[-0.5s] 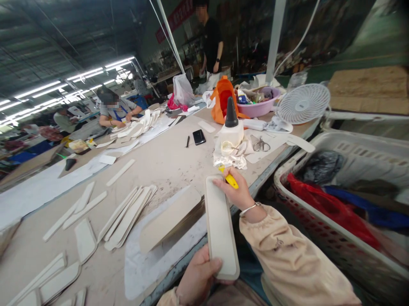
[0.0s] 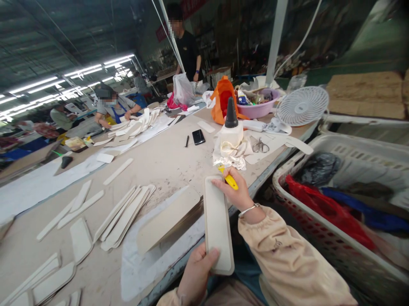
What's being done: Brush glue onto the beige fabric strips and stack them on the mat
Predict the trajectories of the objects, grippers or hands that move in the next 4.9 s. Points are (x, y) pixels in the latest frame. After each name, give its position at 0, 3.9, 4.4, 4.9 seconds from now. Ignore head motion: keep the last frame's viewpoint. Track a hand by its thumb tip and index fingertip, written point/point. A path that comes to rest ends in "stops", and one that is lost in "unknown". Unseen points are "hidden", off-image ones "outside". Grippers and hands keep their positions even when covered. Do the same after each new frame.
yellow glue brush: (229, 179) hidden (208, 187) (207, 188)
layered beige and white strip: (218, 224) outside outside outside
left hand: (219, 248)/(225, 245) outside unknown

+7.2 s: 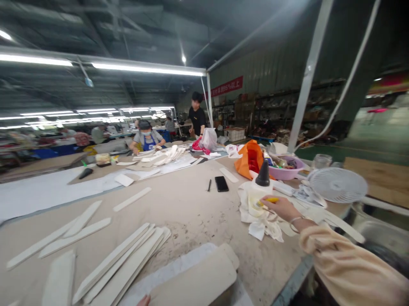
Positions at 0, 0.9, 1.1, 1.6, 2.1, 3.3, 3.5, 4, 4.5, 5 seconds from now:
yellow glue brush: (271, 201) (277, 203) (281, 226) (182, 300) (199, 285) outside outside (227, 279) (255, 257) (222, 280)
right hand: (262, 200)/(261, 204) (272, 203)/(271, 202) (274, 218)/(269, 219) (180, 291)/(180, 298) (193, 279)/(194, 288) (177, 299)/outside (181, 304)/outside (224, 270)/(225, 285) (251, 252)/(251, 258) (218, 277)/(217, 274)

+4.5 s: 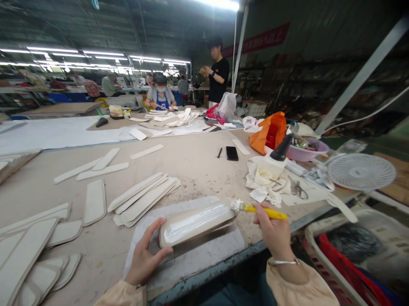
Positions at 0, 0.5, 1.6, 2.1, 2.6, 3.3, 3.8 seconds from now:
yellow glue brush: (259, 210) (228, 218) (236, 213) (261, 207) (266, 206) (274, 203) (270, 204)
left hand: (168, 245)/(160, 221) (171, 248)/(161, 221) (169, 245)/(161, 221) (163, 250)/(158, 222) (125, 200)/(125, 198) (124, 198)/(124, 198) unknown
right hand: (257, 205)/(254, 211) (225, 215)/(223, 214) (234, 209)/(232, 211) (261, 204)/(256, 203) unknown

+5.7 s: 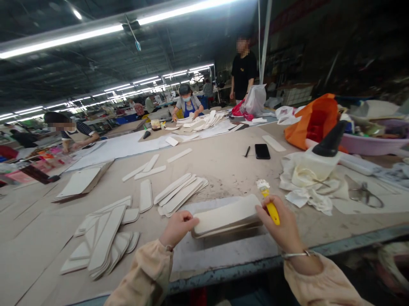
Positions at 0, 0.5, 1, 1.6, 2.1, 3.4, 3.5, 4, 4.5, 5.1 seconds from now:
yellow glue brush: (269, 204) (264, 206) (263, 206) (273, 206) (273, 204) (271, 200) (270, 201) (270, 200) (312, 204) (334, 206)
beige fabric strip: (227, 226) (227, 226) (227, 226) (227, 226) (227, 226) (227, 226) (227, 226) (232, 213) (251, 227) (291, 251)
white lining strip: (226, 214) (224, 216) (223, 216) (225, 219) (230, 216) (234, 214) (233, 213) (238, 210) (268, 229) (319, 259)
left hand: (199, 219)/(192, 227) (197, 222)/(190, 228) (193, 223)/(188, 229) (197, 225)/(191, 215) (209, 218)/(205, 207) (226, 219)/(223, 206) (231, 216)/(229, 205) (233, 213)/(230, 207) (266, 220)/(260, 211) (281, 244)/(294, 253)
right hand: (259, 207)/(265, 206) (255, 209)/(260, 209) (255, 211)/(259, 209) (262, 208)/(267, 206) (262, 208)/(266, 204) (256, 209)/(265, 199) (256, 210)/(265, 200) (257, 210)/(265, 201) (295, 210)/(307, 207) (315, 208)/(328, 211)

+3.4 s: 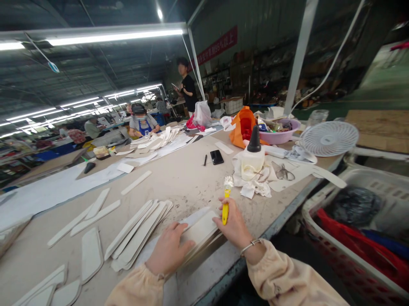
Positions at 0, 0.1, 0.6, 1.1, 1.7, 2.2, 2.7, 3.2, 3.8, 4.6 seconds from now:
yellow glue brush: (226, 204) (226, 205) (225, 204) (245, 201) (259, 196) (260, 199) (254, 201) stops
beige fabric strip: (197, 235) (197, 235) (199, 230) (210, 242) (247, 248) (248, 250) (243, 250) (243, 249) (242, 258) (246, 256)
white lining strip: (196, 233) (195, 232) (199, 228) (212, 242) (253, 248) (253, 250) (248, 250) (247, 250) (246, 258) (248, 257)
left hand: (192, 241)/(189, 227) (196, 235)/(194, 223) (198, 231)/(194, 226) (217, 231)/(214, 222) (235, 248)/(248, 249) (252, 278)/(259, 276) (256, 282)/(254, 271) (255, 283)/(252, 269) (252, 289)/(246, 270) (249, 285)/(255, 279)
right hand: (217, 218)/(221, 205) (217, 218)/(221, 206) (217, 218)/(221, 207) (233, 213)/(243, 205) (248, 204)/(258, 202) (248, 201)/(257, 200) (242, 203)/(251, 201) (242, 202)/(251, 200) (242, 206)/(253, 202) (242, 206)/(254, 203)

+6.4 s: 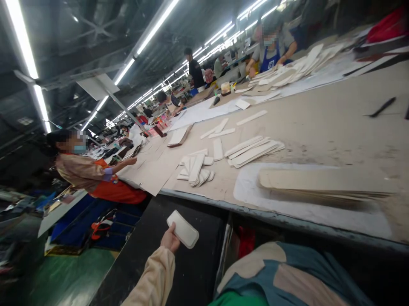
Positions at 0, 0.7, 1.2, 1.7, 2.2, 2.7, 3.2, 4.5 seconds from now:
yellow glue brush: hidden hidden outside (306, 174) (380, 175) (373, 175) (348, 180) (355, 185)
beige fabric strip: (183, 229) (197, 223) hidden hidden hidden hidden hidden hidden
white lining strip: (183, 229) (197, 222) hidden hidden hidden hidden hidden hidden
left hand: (176, 220)/(178, 218) (189, 220)/(188, 219) (264, 194)/(257, 172) (276, 187)/(272, 168) stops

